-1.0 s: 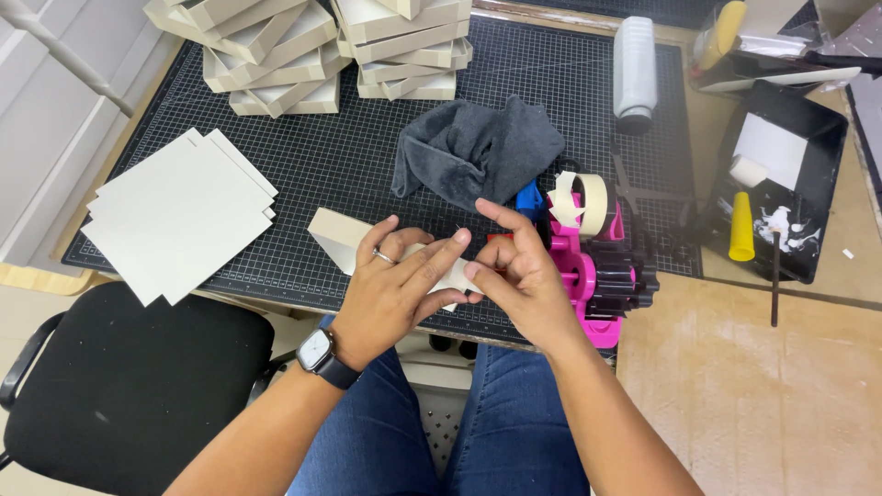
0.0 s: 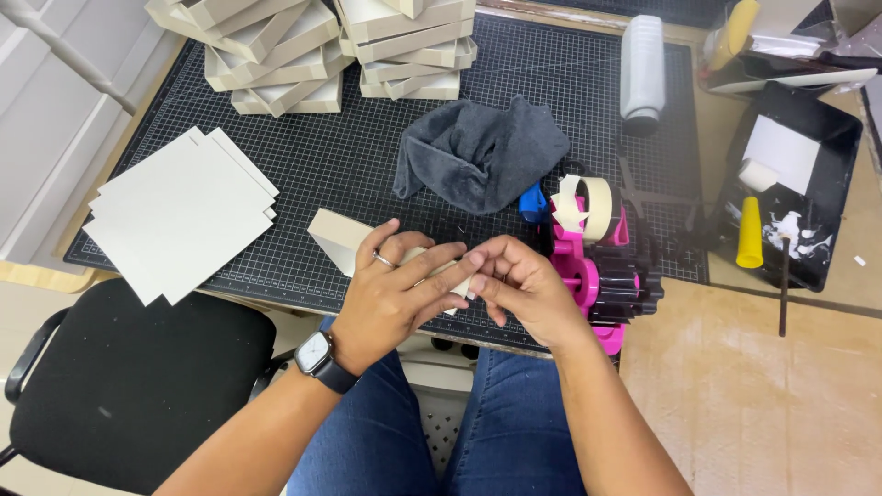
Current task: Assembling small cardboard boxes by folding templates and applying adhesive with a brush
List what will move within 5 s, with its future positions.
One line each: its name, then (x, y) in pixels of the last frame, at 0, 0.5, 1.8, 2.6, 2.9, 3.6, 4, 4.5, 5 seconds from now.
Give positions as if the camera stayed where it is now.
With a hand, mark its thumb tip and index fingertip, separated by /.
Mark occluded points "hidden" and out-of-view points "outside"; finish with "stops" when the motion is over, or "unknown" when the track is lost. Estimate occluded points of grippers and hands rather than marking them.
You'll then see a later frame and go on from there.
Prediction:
folded beige cardboard box: (390, 259) (390, 259) (394, 251) (444, 227) (450, 226) (456, 223) stops
left hand: (467, 302)/(477, 259) (471, 306)/(479, 261) (411, 220)/(393, 139) (465, 306)/(495, 262) (474, 305)/(495, 270) (484, 298)/(508, 260) (484, 296)/(508, 258) (486, 297)/(510, 261) (482, 291)/(508, 256)
right hand: (473, 279)/(473, 263) (473, 274)/(476, 279) (361, 331)/(375, 289) (475, 294)/(473, 289) (479, 292)/(475, 291) (489, 289)/(489, 273) (496, 292)/(504, 278) (492, 292)/(500, 278) (684, 280)/(654, 261)

